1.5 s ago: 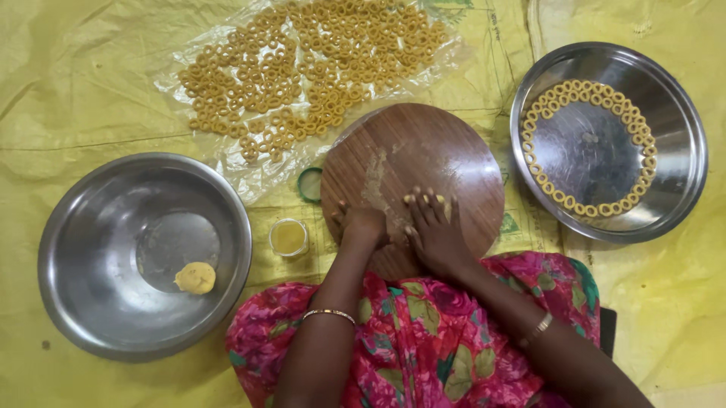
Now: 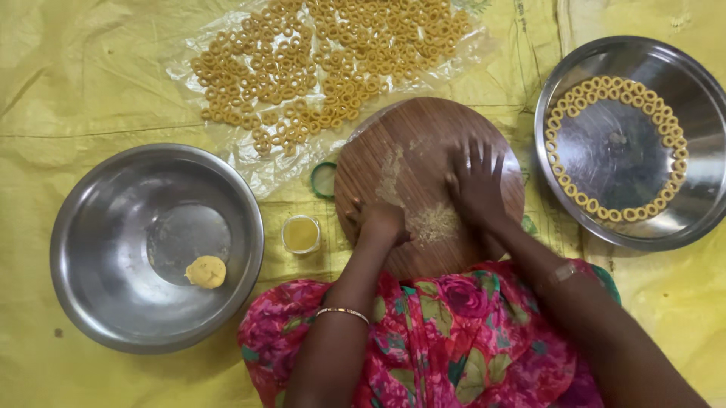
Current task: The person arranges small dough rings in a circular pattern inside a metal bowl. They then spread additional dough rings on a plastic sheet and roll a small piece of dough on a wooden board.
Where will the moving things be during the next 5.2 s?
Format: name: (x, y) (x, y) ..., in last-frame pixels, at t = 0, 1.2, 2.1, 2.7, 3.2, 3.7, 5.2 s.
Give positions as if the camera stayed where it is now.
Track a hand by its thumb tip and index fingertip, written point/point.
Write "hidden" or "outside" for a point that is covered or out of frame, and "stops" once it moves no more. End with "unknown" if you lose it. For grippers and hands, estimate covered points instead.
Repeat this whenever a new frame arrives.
right hand: (448, 174)/(457, 142) (422, 166)/(440, 137) (445, 146)/(454, 117) (423, 234)/(430, 196) (407, 180)/(427, 148) (456, 200)/(453, 189) (404, 176)/(413, 142)

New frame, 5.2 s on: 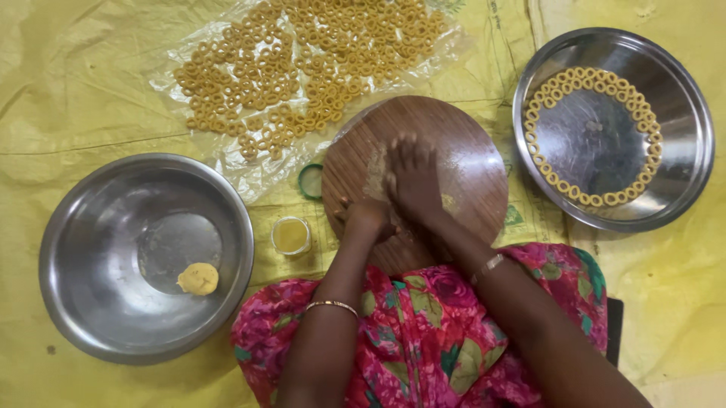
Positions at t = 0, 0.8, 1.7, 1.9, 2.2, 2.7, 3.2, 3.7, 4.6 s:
left hand: (397, 234)/(382, 219) (400, 232)/(376, 216) (400, 232)/(376, 221) (400, 232)/(380, 221) (380, 229)/(376, 216) (397, 232)/(379, 214) (394, 230)/(376, 212) (377, 227)/(376, 214) (379, 228)/(377, 212)
right hand: (389, 176)/(395, 142) (432, 176)/(436, 146) (411, 154)/(419, 121) (401, 152)/(421, 121) (407, 211)/(404, 192) (441, 213)/(448, 185) (404, 161)/(423, 131) (397, 166)/(406, 131) (453, 204)/(446, 185)

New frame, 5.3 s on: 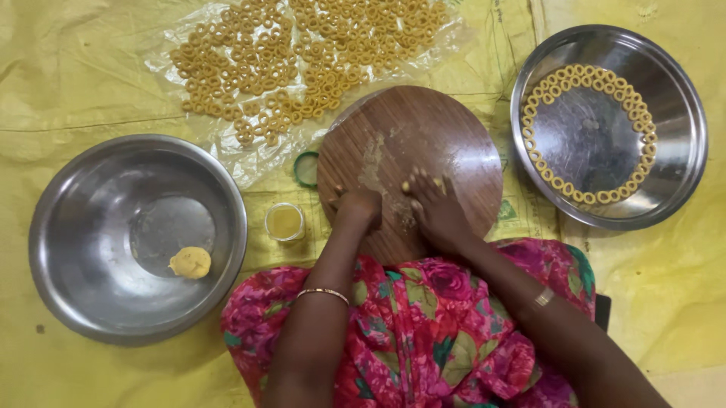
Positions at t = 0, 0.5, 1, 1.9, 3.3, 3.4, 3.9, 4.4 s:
small yellow dough strip: (431, 185) (418, 188) (406, 190) hidden hidden hidden (431, 167) hidden
left hand: (374, 229)/(372, 209) (382, 227)/(374, 212) stops
right hand: (415, 203)/(412, 177) (390, 141)/(399, 109) (412, 189)/(410, 184) (397, 156)/(416, 125) (383, 138)/(394, 105) (384, 152)/(396, 118) (441, 169)/(439, 157) (402, 149)/(423, 111)

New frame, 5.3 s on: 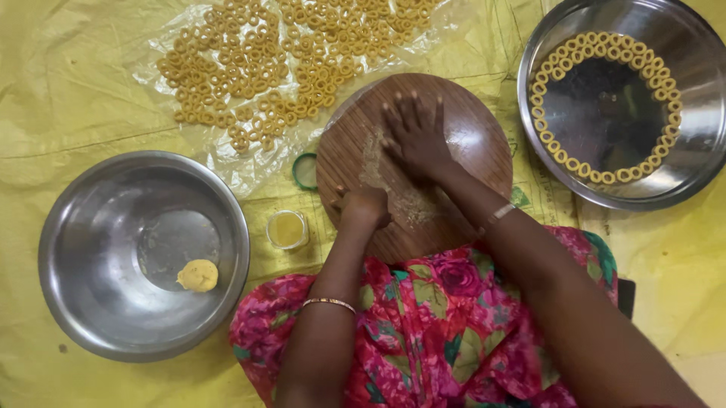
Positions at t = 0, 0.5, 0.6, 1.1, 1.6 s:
small yellow dough strip: hidden (434, 182) (418, 185) (434, 150) (449, 157)
right hand: (382, 145)/(386, 107) (414, 207)/(414, 185) (425, 190)/(422, 176) (422, 158)/(436, 120) (412, 187)/(420, 145)

